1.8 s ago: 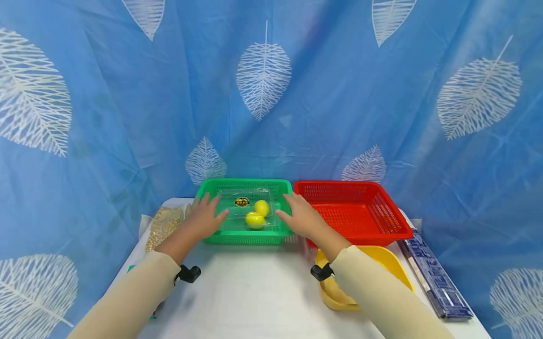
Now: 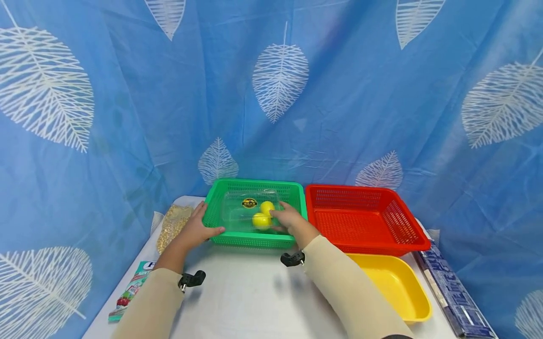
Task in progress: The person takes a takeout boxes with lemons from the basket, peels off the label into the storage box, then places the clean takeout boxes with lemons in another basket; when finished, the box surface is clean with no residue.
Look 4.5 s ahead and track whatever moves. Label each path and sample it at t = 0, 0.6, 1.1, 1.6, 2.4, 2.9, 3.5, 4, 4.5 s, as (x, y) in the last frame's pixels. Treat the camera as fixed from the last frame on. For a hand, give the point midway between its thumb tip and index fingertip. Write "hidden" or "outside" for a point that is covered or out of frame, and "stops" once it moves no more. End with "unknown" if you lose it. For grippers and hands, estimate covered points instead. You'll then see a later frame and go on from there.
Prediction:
clear plastic takeout box with two lemons: (251, 210) (253, 199) (244, 230) (245, 271) (265, 285) (267, 277) stops
black and gold sticker label: (249, 202) (253, 189) (246, 218) (246, 256) (263, 273) (266, 265) stops
left hand: (216, 215) (216, 214) (221, 212) (216, 214) (216, 212) (215, 213) (215, 231) (238, 254) (239, 259)
right hand: (277, 207) (285, 197) (284, 224) (287, 253) (302, 273) (305, 271) (306, 276) (297, 258) (272, 261)

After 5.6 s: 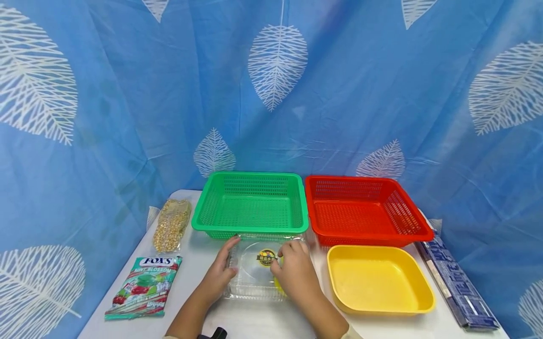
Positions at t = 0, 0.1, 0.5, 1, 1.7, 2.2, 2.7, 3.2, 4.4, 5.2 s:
black and gold sticker label: (266, 257) (266, 257) (267, 257) (267, 257) (267, 256) (283, 247) (328, 255) (365, 274) stops
right hand: (279, 262) (280, 263) (281, 263) (281, 259) (281, 260) (298, 255) (344, 262) (378, 277) (380, 282) (428, 214)

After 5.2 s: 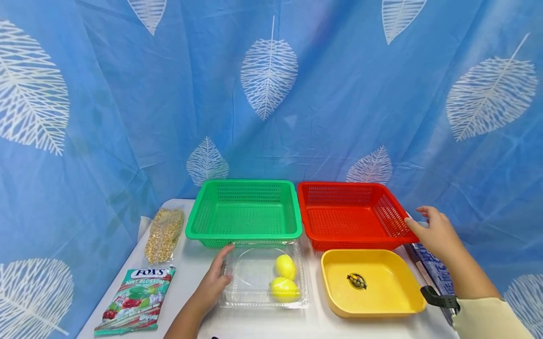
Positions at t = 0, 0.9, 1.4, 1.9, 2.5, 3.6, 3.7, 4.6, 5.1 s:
clear plastic takeout box with two lemons: hidden (264, 274) (264, 274) (268, 275) (269, 279) (303, 224) (309, 218) (338, 199) (346, 204)
right hand: (416, 216) (400, 223) stops

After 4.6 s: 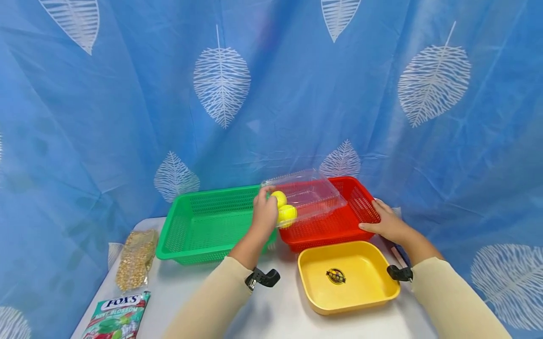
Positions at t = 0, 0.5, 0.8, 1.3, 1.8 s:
clear plastic takeout box with two lemons: (304, 198) (313, 201) (316, 207) stops
left hand: (276, 193) (294, 193) (305, 200) stops

